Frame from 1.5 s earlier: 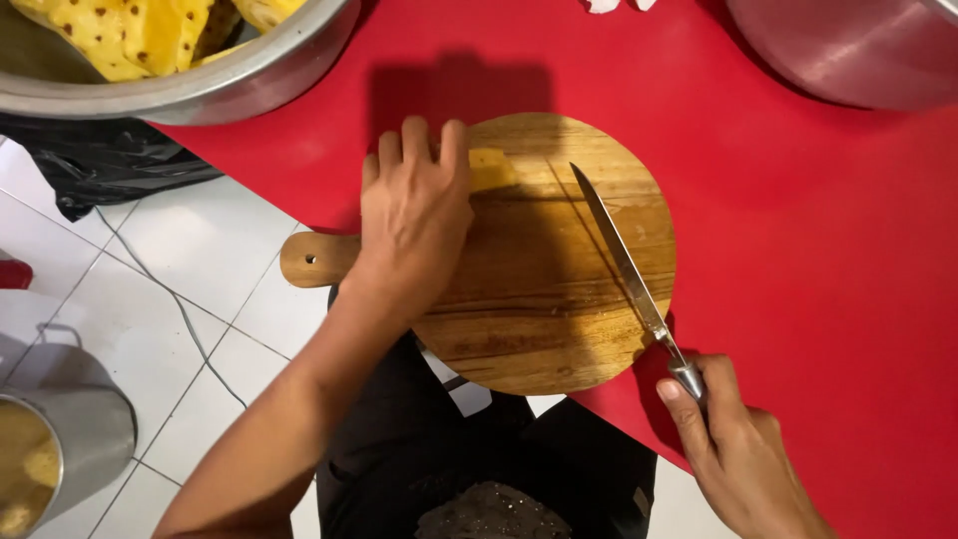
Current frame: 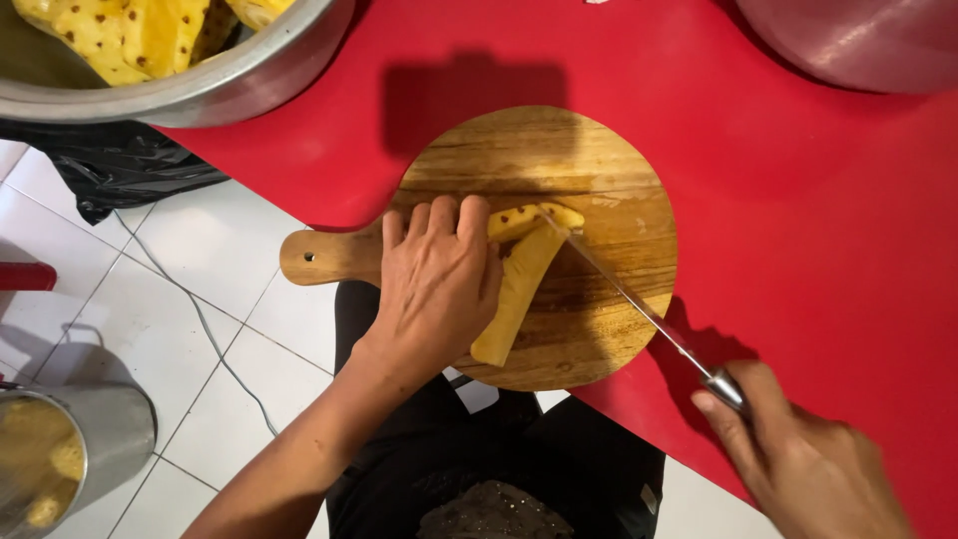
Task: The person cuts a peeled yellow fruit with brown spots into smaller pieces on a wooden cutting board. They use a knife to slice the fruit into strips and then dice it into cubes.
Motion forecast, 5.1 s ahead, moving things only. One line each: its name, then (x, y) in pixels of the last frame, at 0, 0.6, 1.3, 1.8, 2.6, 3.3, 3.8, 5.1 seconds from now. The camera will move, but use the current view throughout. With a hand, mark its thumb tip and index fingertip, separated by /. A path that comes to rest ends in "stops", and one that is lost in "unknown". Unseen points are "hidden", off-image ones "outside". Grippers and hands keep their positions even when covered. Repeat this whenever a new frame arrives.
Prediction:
steel kitchen knife: (659, 326) (663, 329) (646, 303) (642, 329) (626, 290) (606, 294) (607, 315) (598, 321)
yellow pineapple wedge: (518, 292) (518, 292) (556, 288) (568, 283) (566, 289) (579, 300) (575, 298) (575, 277)
yellow pineapple wedge with brown spots: (503, 225) (455, 189) (440, 212) stops
left hand: (487, 243)/(472, 239) (439, 214)/(417, 228) (582, 284)/(556, 266) (596, 267)/(558, 267) (584, 298)/(557, 272) (582, 309)/(575, 277) (586, 311)/(579, 274) (587, 294)/(566, 275)
right hand: (705, 413)/(737, 379) (713, 416)/(737, 353) (686, 389)/(702, 356) (686, 413)/(720, 382) (657, 366)/(692, 365) (633, 355)/(675, 359) (631, 406)/(673, 400) (623, 413)/(671, 405)

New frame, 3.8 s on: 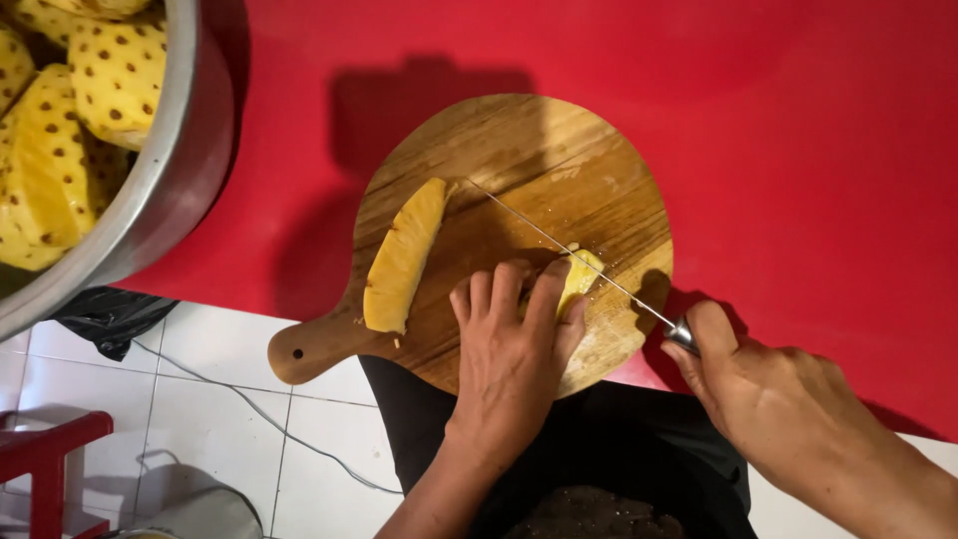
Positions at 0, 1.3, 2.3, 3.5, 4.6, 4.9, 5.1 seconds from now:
steel kitchen knife: (611, 283) (606, 289) (617, 284) (589, 277) (599, 285) (567, 277) (587, 278)
yellow pineapple wedge: (563, 299) (555, 277) (552, 275) (544, 281) (551, 274) (540, 288) (540, 295)
left hand: (583, 299)/(562, 265) (578, 282)/(548, 271) (575, 274)/(535, 277) (560, 272)/(527, 291) (567, 291)/(536, 263) (569, 300)/(526, 284) (571, 311)/(516, 288)
right hand: (669, 368)/(710, 346) (664, 375)/(710, 351) (679, 369)/(714, 353) (650, 358)/(684, 330) (658, 356)/(695, 339) (630, 336)/(668, 323) (647, 348)/(681, 324)

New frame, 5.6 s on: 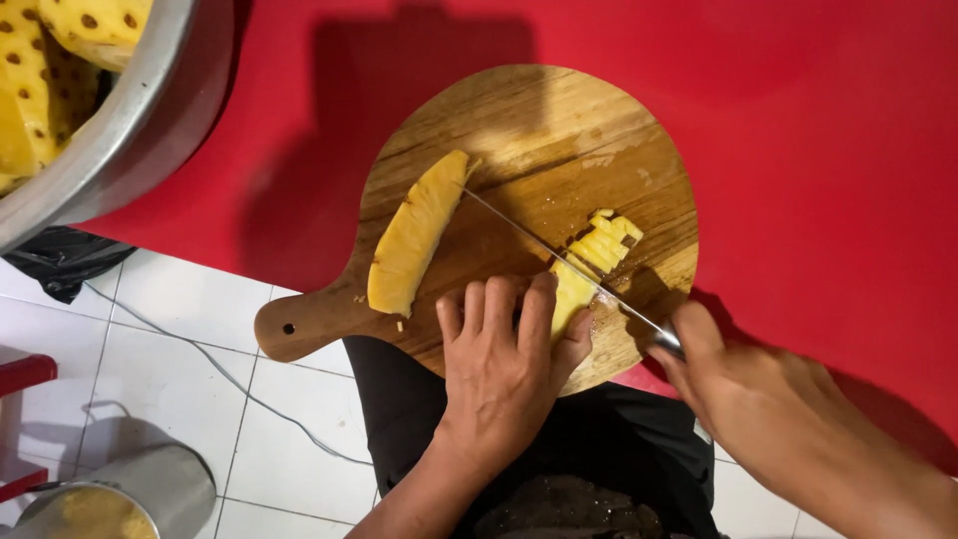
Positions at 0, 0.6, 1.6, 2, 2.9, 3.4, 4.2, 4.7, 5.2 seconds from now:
steel kitchen knife: (606, 293) (610, 282) (596, 290) (606, 295) (621, 280) (594, 297) (611, 274) (615, 296) (588, 285)
yellow pineapple wedge: (573, 284) (582, 293) (580, 289) (581, 276) (583, 277) (584, 270) (589, 254) (593, 250) (589, 257)
left hand: (592, 310)/(545, 288) (601, 306)/(550, 287) (593, 318)/(545, 290) (569, 317)/(529, 301) (578, 313)/(534, 316) (585, 309)/(540, 302) (595, 306)/(545, 272) (591, 298)/(549, 272) (594, 309)/(541, 303)
right hand: (657, 373)/(701, 357) (663, 366)/(699, 340) (642, 362)/(679, 338) (659, 382)/(706, 367) (673, 360)/(703, 322) (641, 371)/(681, 351) (669, 351)/(707, 331) (678, 381)/(714, 350) (662, 333)/(696, 341)

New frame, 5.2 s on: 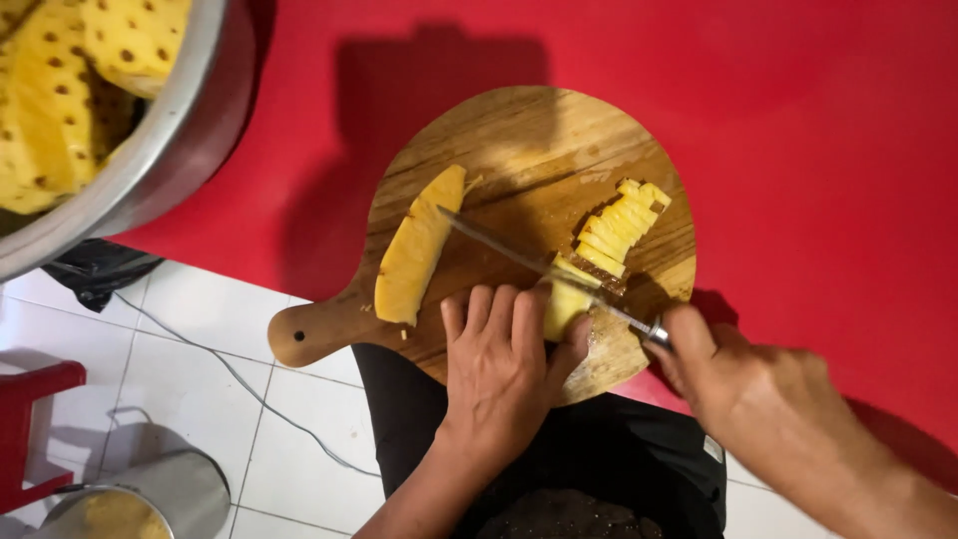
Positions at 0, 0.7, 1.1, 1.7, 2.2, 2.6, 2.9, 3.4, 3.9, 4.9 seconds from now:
steel kitchen knife: (591, 293) (621, 299) (606, 291) (613, 308) (603, 305) (607, 301) (604, 313) (607, 292) (605, 323) (593, 331)
yellow pineapple wedge: (588, 265) (596, 256) (600, 252) (602, 252) (599, 253) (604, 245) stops
left hand: (593, 315)/(542, 310) (568, 311)/(543, 302) (568, 321)/(539, 316) (573, 316)/(538, 311) (583, 332)/(541, 319) (563, 327)/(539, 311) (558, 311)/(535, 312) (561, 317)/(538, 328) stops
right hand: (665, 341)/(698, 349) (669, 388)/(717, 361) (665, 353)/(700, 341) (668, 395)/(714, 366) (652, 365)/(693, 345) (657, 384)/(696, 364) (658, 396)/(700, 370) (657, 363)/(685, 342) (668, 405)/(708, 366) (650, 401)/(691, 378)

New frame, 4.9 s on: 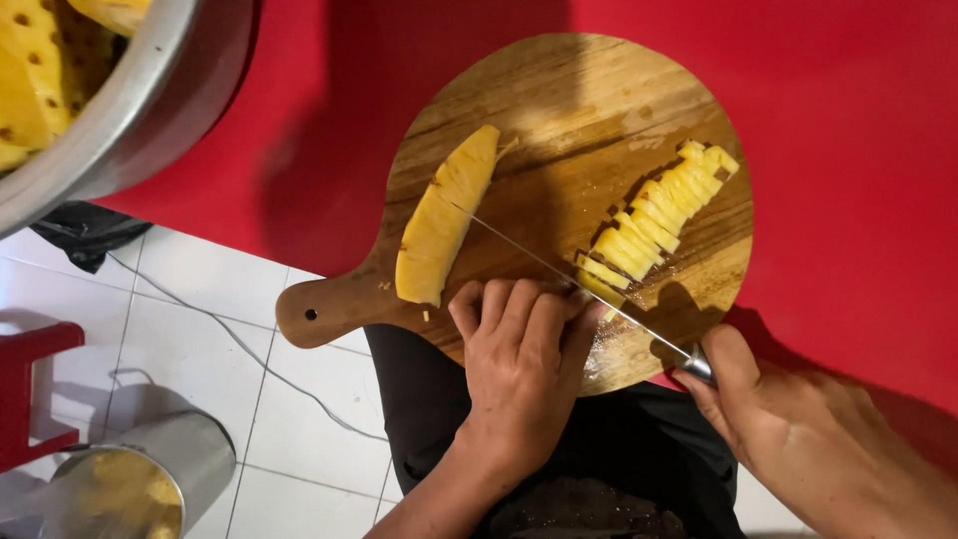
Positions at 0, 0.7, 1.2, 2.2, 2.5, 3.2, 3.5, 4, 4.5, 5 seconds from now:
steel kitchen knife: (621, 313) (641, 276) (652, 303) (651, 259) (641, 264) (620, 258) (676, 201) (676, 162) (659, 261) (622, 288)
yellow pineapple wedge: (651, 225) (652, 225) (652, 225) (648, 178) (656, 172) stops
yellow pineapple wedge with brown spots: (446, 214) (446, 214) (425, 213) (543, 301) (548, 295) (556, 280) (572, 282) (551, 273) (554, 272) (546, 284)
left hand: (600, 297)/(572, 318) (497, 261)/(457, 250) (428, 252)/(391, 227) (540, 321)/(506, 335) (545, 288)/(517, 292) (562, 281)/(532, 285) (576, 275)/(554, 267) (544, 262)/(531, 266) (560, 267)/(526, 269) (554, 261)/(532, 280)
right hand: (681, 388)/(728, 367) (695, 358)/(727, 346) (730, 385)/(765, 354) (707, 338)/(741, 318) (701, 344)/(734, 315) (690, 326)/(741, 304) (719, 255)/(722, 234) (721, 217)/(753, 213) (695, 311)/(732, 274) (685, 366)/(729, 341)

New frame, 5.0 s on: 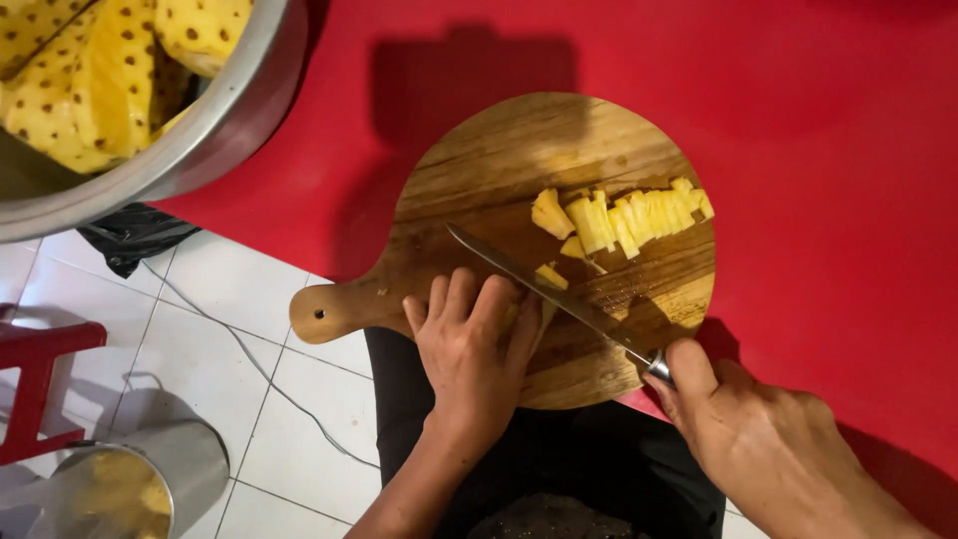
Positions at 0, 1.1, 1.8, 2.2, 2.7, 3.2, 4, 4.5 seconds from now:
steel kitchen knife: (599, 323) (563, 295) (568, 298) (576, 297) (593, 292) (596, 292) (563, 280) (582, 306)
yellow pineapple wedge with brown spots: (524, 311) (533, 313) (530, 310) (538, 305) (542, 298) (532, 296) (529, 300) (522, 310)
left hand: (531, 291)/(511, 307) (543, 334)/(509, 319) (537, 339)/(514, 298) (543, 328)/(526, 290) (545, 315)/(528, 283) (546, 283)/(519, 286) (546, 297)/(515, 290) (537, 301)/(509, 297)
right hand: (654, 400)/(693, 378) (608, 351)/(637, 334) (618, 342)/(658, 328) (618, 345)/(654, 330) (641, 337)/(678, 339) (646, 377)/(690, 362) (603, 359)/(647, 346) (637, 384)/(680, 370)

